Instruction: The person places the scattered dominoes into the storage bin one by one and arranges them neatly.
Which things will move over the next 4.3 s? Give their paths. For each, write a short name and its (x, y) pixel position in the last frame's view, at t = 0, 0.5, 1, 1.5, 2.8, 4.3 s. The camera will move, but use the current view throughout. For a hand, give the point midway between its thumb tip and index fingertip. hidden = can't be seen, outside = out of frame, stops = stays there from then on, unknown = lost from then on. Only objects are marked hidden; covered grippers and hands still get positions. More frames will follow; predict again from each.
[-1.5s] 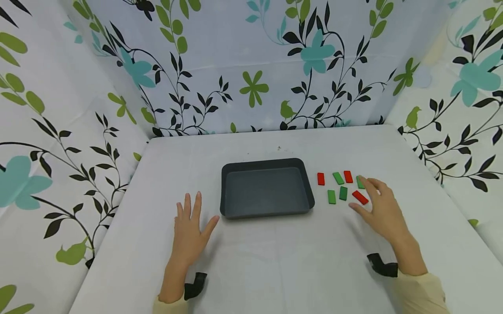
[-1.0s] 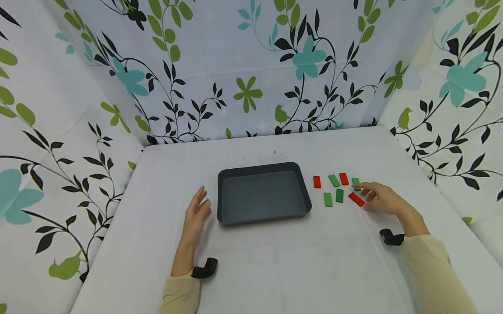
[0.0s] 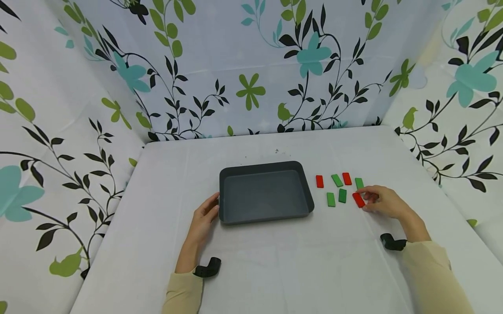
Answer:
red domino: (358, 200) (344, 183) (305, 169) (268, 174) (226, 196) (226, 196)
right hand: (355, 199) (340, 184) (302, 169) (265, 174) (223, 195) (334, 186)

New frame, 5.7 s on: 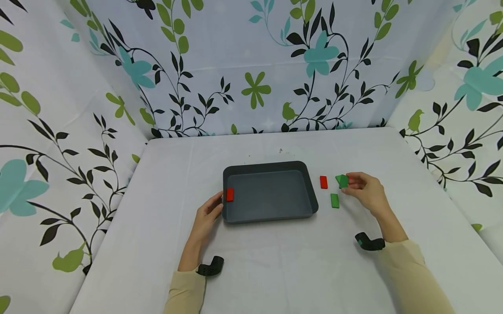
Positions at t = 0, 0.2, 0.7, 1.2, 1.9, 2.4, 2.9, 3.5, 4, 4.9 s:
dark green domino: (344, 181) (338, 177) (305, 172) (259, 175) (238, 189) (236, 193) stops
right hand: (340, 182) (335, 178) (301, 172) (256, 176) (234, 190) (233, 193) (232, 193) (251, 187) (323, 186) (332, 199)

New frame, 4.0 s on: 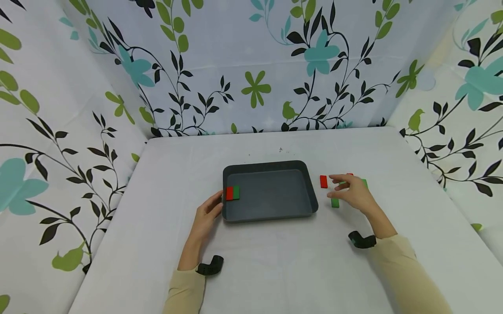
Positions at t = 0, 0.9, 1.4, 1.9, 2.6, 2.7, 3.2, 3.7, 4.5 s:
light green domino: (335, 201) (335, 200) (338, 186) (321, 173) (271, 178) (265, 179) (245, 186) (242, 191) (242, 191)
right hand: (323, 185) (332, 199) (334, 187) (319, 173) (269, 178) (262, 179) (243, 186) (239, 190) (239, 192)

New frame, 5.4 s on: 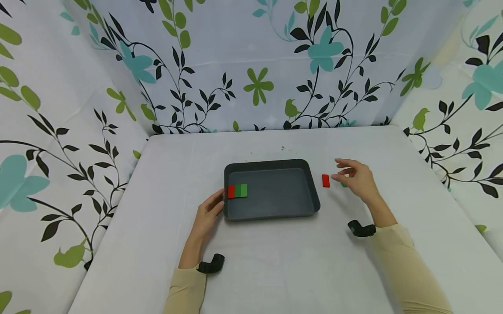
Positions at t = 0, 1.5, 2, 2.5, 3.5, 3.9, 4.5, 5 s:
light green domino: hidden (366, 185) (367, 182) (355, 169) (275, 173) (258, 182) (251, 188) (250, 189)
right hand: (328, 167) (362, 185) (362, 182) (351, 169) (272, 173) (254, 182) (248, 188) (247, 190)

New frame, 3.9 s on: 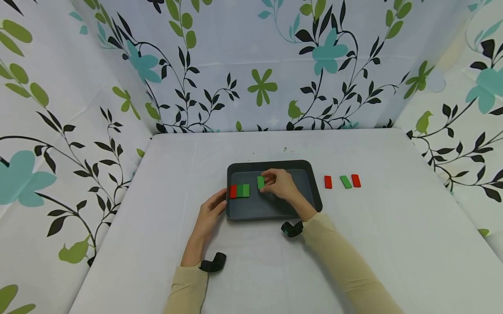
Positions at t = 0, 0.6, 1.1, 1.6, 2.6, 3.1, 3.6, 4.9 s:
light green domino: (261, 182) (254, 187) stops
red domino: (356, 181) (356, 181) (356, 181) (356, 181) (356, 181) (356, 181) (357, 180) (344, 164)
right hand: (257, 182) (250, 187) (249, 189) (249, 190) (336, 161) (355, 174) (352, 179) (340, 163)

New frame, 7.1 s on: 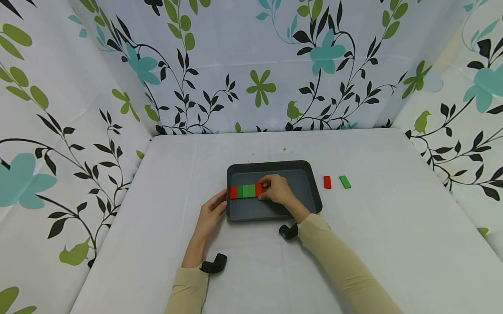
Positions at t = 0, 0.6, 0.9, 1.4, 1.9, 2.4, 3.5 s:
light green domino: (345, 181) (345, 181) (345, 181) (345, 181) (345, 181) (346, 182) (341, 168)
right hand: (255, 190) (256, 187) (286, 170) (341, 170) (342, 180) (341, 182) (336, 168)

